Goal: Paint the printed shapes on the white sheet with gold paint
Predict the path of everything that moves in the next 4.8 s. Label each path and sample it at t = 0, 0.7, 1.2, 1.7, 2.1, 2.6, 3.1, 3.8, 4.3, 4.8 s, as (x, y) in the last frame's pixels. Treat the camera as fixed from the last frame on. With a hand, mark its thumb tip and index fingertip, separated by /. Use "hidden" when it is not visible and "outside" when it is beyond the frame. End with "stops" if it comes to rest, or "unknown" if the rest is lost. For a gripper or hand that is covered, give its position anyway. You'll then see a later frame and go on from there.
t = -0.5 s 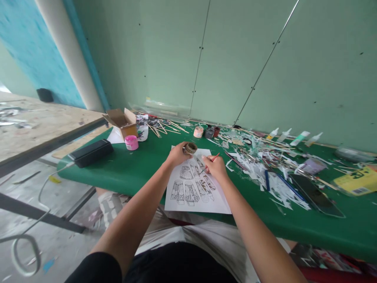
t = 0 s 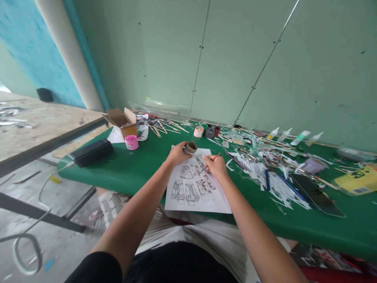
thin red paintbrush: (210, 163) (211, 162) (211, 161) (210, 162) (213, 158) (212, 155) (209, 158) (209, 155) (209, 160) (207, 163)
right hand: (202, 155)/(207, 165) (202, 155)/(207, 165) (201, 155)/(207, 166) (201, 155)/(207, 166) (212, 148)/(210, 159) (214, 148)/(211, 156) (205, 151)/(204, 157) (212, 147)/(210, 155) (214, 145)/(209, 158) (202, 152)/(206, 163)

